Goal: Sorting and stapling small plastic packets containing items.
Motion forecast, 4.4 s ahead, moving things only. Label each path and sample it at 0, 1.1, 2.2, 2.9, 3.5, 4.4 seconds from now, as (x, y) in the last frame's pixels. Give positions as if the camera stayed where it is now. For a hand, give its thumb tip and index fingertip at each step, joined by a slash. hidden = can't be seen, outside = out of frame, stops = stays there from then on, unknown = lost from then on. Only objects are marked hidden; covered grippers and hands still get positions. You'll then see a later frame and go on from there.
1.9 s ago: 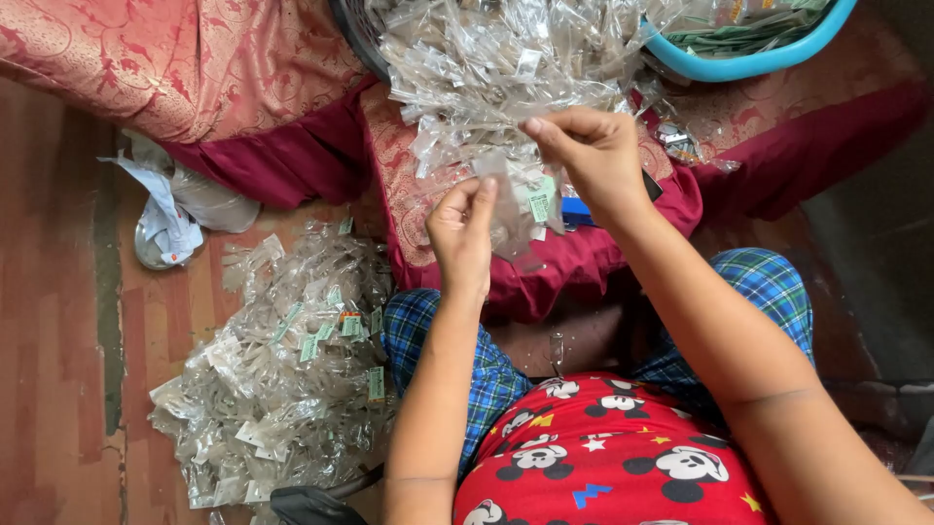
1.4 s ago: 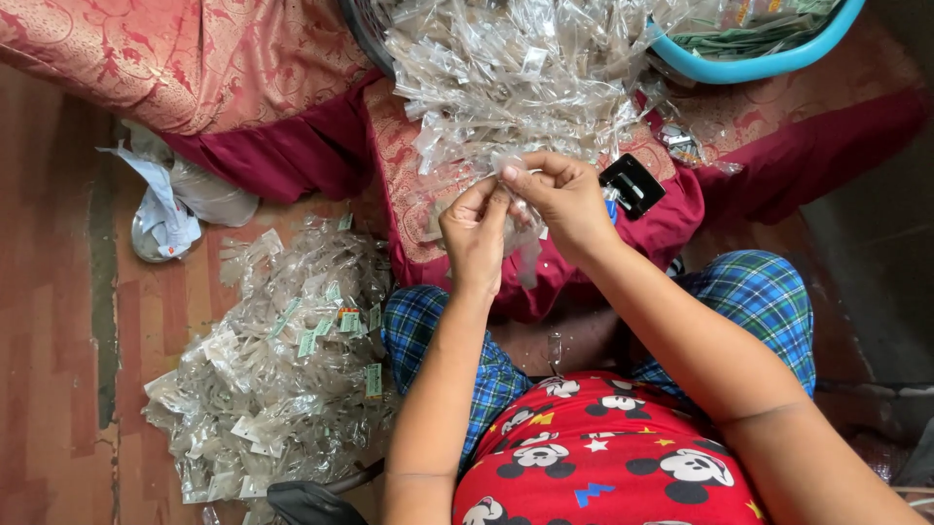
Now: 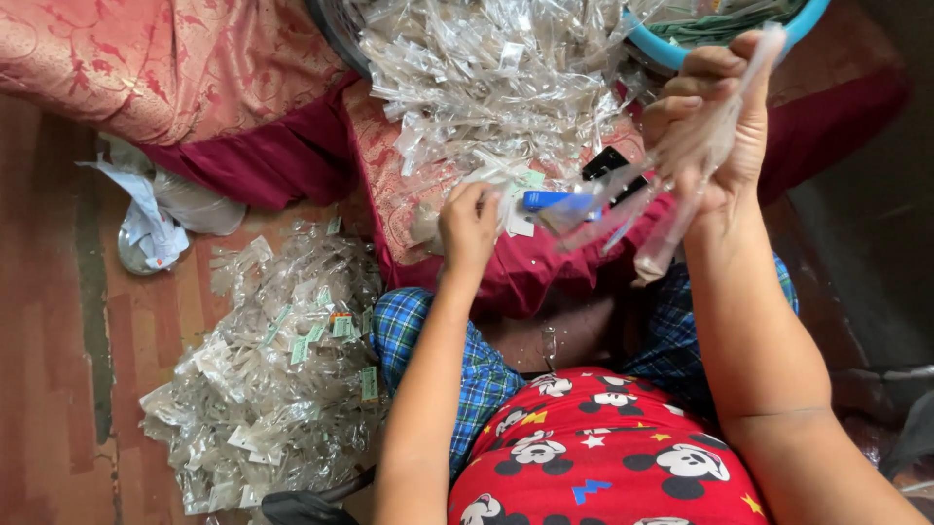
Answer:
blue stapler: (559, 206) (559, 206) (537, 177) (486, 171) (478, 170) (512, 192)
bunch of clear plastic packets: (686, 160) (499, 242) (476, 230) (503, 239) (517, 245) (486, 237)
white and green label card: (504, 201) (467, 171) (456, 196) hidden hidden (463, 196)
left hand: (492, 195)/(494, 191) (459, 197)/(453, 182) (447, 212)/(445, 236) (487, 210)/(485, 231) (497, 219)/(497, 233) (448, 216)/(453, 212)
right hand: (778, 50)/(757, 52) (465, 188)/(501, 116) (533, 182)/(550, 169) (511, 111)/(506, 158) (516, 107)/(499, 159) (500, 207)/(525, 185)

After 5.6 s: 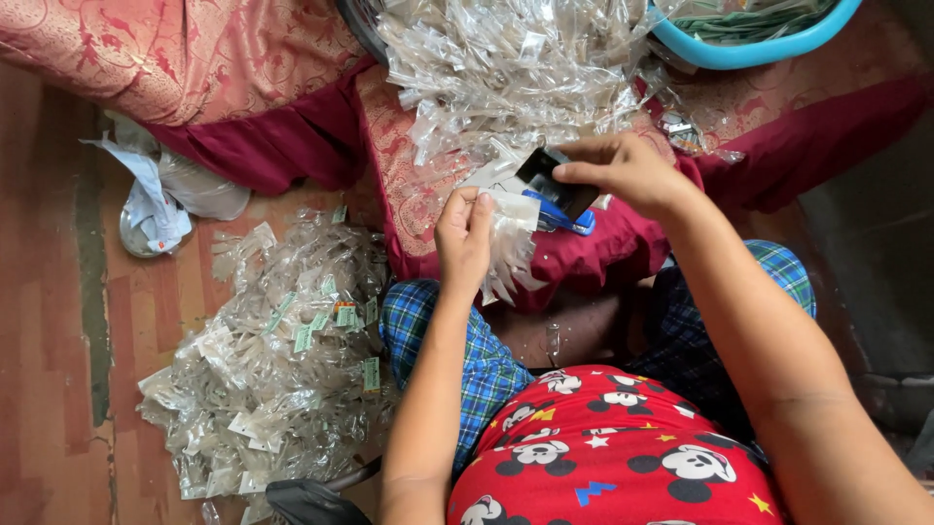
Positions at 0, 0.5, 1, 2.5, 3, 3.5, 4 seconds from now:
black hole punch: (558, 182) (543, 211) (630, 117) (647, 155) stops
bunch of clear plastic packets: (506, 248) (509, 254) (462, 244) hidden hidden hidden hidden
bunch of clear plastic packets: hidden hidden hidden (484, 208) (478, 221) (472, 223) (476, 194)
white and green label card: (511, 209) (515, 222) (437, 208) hidden hidden hidden hidden
left hand: (484, 198)/(494, 203) (485, 199)/(493, 206) (407, 208)/(410, 207) (460, 154)/(450, 150) (468, 174)/(460, 181) (462, 191)/(463, 176) (472, 162)/(477, 168)
right hand: (557, 176)/(560, 152) (541, 200)/(532, 187) (630, 105)/(637, 95) (489, 228)/(484, 228) (497, 210)/(490, 199) (544, 149)/(534, 132) (496, 216)/(485, 211)

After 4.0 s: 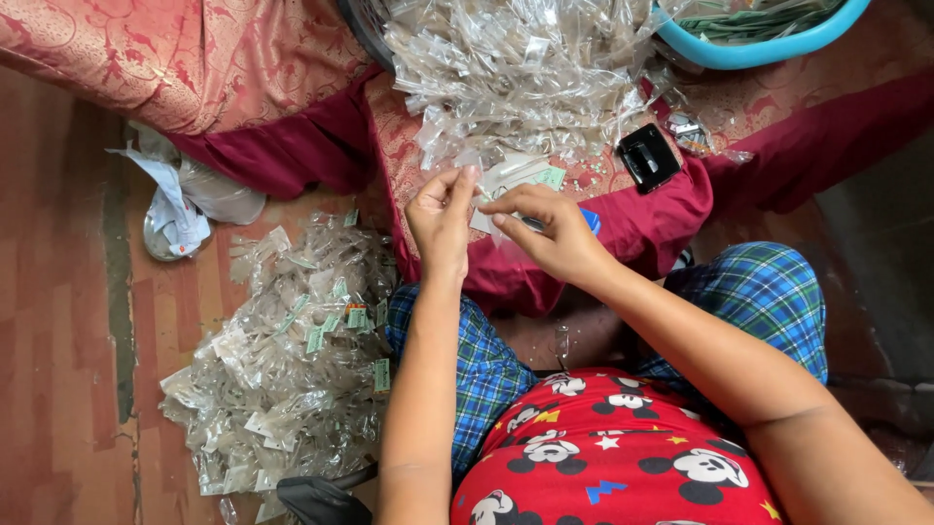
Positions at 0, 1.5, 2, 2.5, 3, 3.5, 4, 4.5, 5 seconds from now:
bunch of clear plastic packets: (476, 197) (505, 240) (500, 195) (503, 239) (500, 247) (501, 191) (513, 187) (501, 218) (502, 211)
left hand: (473, 166)/(477, 172) (499, 181)/(449, 145) (512, 188)/(451, 141) (505, 217)/(509, 220) (506, 227)/(508, 227) (502, 172)/(503, 176) (514, 193)/(516, 193) (489, 182)/(493, 185) (484, 171)/(499, 187)
right hand: (496, 219)/(485, 214) (492, 218)/(503, 240) (504, 178)/(504, 177) (523, 152)/(519, 137) (557, 83)/(543, 79) (517, 189)/(507, 194) (514, 134)/(511, 129) (489, 182)/(494, 165) (492, 169)/(494, 163)

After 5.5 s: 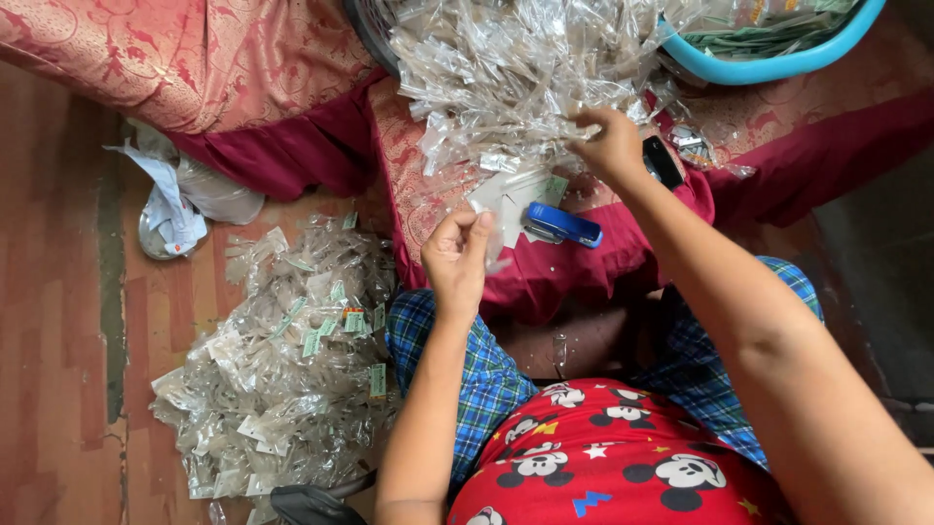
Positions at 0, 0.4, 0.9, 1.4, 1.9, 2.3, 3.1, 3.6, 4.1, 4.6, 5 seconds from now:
bunch of clear plastic packets: (492, 238) (494, 253) (507, 211) (510, 211) (514, 228) (515, 220) (471, 252) (485, 253) (489, 234) (543, 264) (511, 229)
left hand: (486, 214)/(489, 225) (492, 220)/(495, 230) (508, 197)/(509, 202) (493, 200)/(500, 202) (499, 193)/(505, 195) (503, 194)/(511, 202) (420, 208)/(421, 205) (477, 220)/(480, 228) (484, 214)/(489, 218) (524, 250)/(527, 243) (506, 207)/(509, 210)
right hand: (565, 145)/(569, 120) (553, 152)/(553, 151) (509, 231)/(504, 225) (512, 164)/(513, 158) (493, 183)/(492, 176) (500, 184)/(501, 178) (509, 269)/(504, 254) (562, 133)/(548, 130) (552, 109)/(557, 100) (507, 144)/(508, 148) (531, 229)/(533, 239)

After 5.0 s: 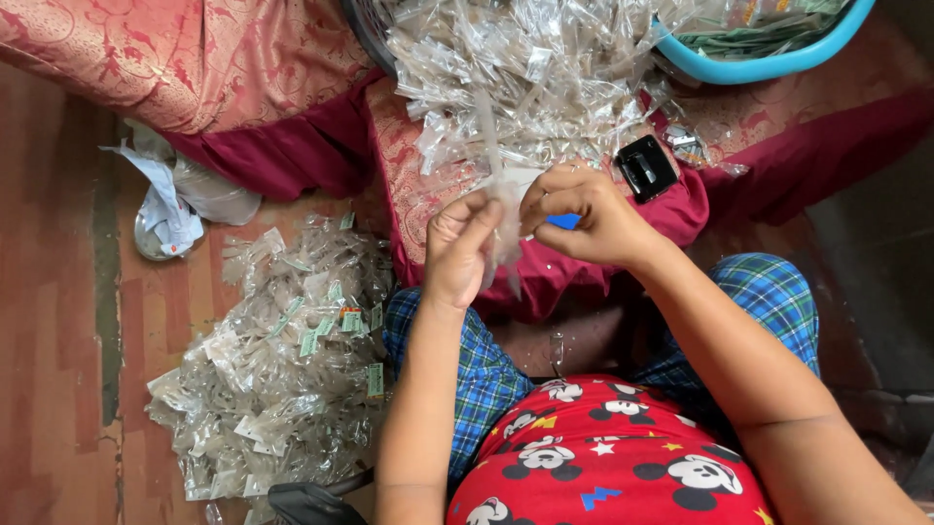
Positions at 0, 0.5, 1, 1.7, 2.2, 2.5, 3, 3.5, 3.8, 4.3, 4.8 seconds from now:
blue stapler: (563, 222) (563, 222) (563, 222) (563, 222) (563, 222) (563, 222) (563, 222) (563, 222) (563, 222) (563, 222) (545, 216)
bunch of clear plastic packets: (504, 226) (522, 204) (506, 215) (513, 224) (637, 145) (638, 181) (619, 179) (559, 238) (550, 237) (526, 227) (507, 239)
white and green label card: hidden hidden hidden hidden hidden (489, 187) (436, 162) (505, 186) (506, 190) (504, 191) (479, 205)
left hand: (498, 205)/(501, 207) (524, 213)/(527, 211) (482, 200)/(491, 204) (506, 203)/(512, 202) (481, 186)/(489, 178) (488, 204)/(480, 194) (426, 165)/(457, 151) (512, 196)/(511, 161) (500, 195)/(513, 169) (533, 198)/(524, 209) (497, 215)/(491, 238)
right hand: (523, 226)/(525, 236) (532, 144)/(534, 137) (508, 196)/(511, 161) (502, 193)/(503, 188) (641, 102)/(635, 101) (644, 126)/(641, 124) (610, 138)/(609, 135) (531, 184)/(533, 165) (521, 199)/(552, 131) (522, 192)/(525, 190) (545, 232)/(556, 207)

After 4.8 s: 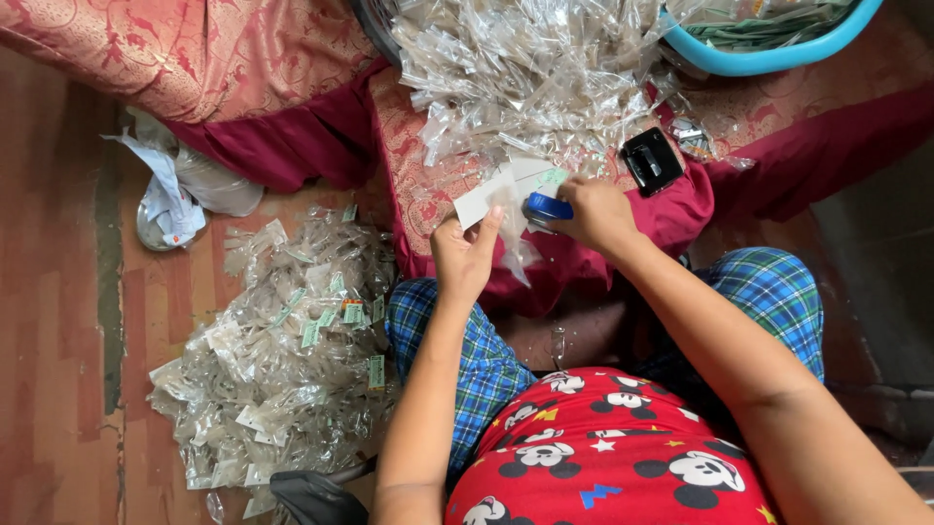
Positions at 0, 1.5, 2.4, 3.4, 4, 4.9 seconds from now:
blue stapler: (552, 210) (560, 158) (589, 199) stops
bunch of clear plastic packets: (512, 233) (547, 244) (486, 211) hidden hidden hidden
small bunch of clear plastic packets: hidden hidden hidden (494, 161) (496, 185) (490, 195)
white and green label card: (485, 198) (522, 212) (439, 179) (422, 152) stops
left hand: (503, 208)/(496, 232) (539, 212)/(526, 223) (432, 190)/(428, 189) (493, 145)/(479, 146) (493, 148)/(471, 142) (486, 169)/(491, 156)
right hand: (549, 227)/(561, 202) (578, 104)/(548, 165) (634, 148)/(672, 97) (504, 181)/(506, 174) (497, 194)/(499, 189) (552, 108)/(550, 102)

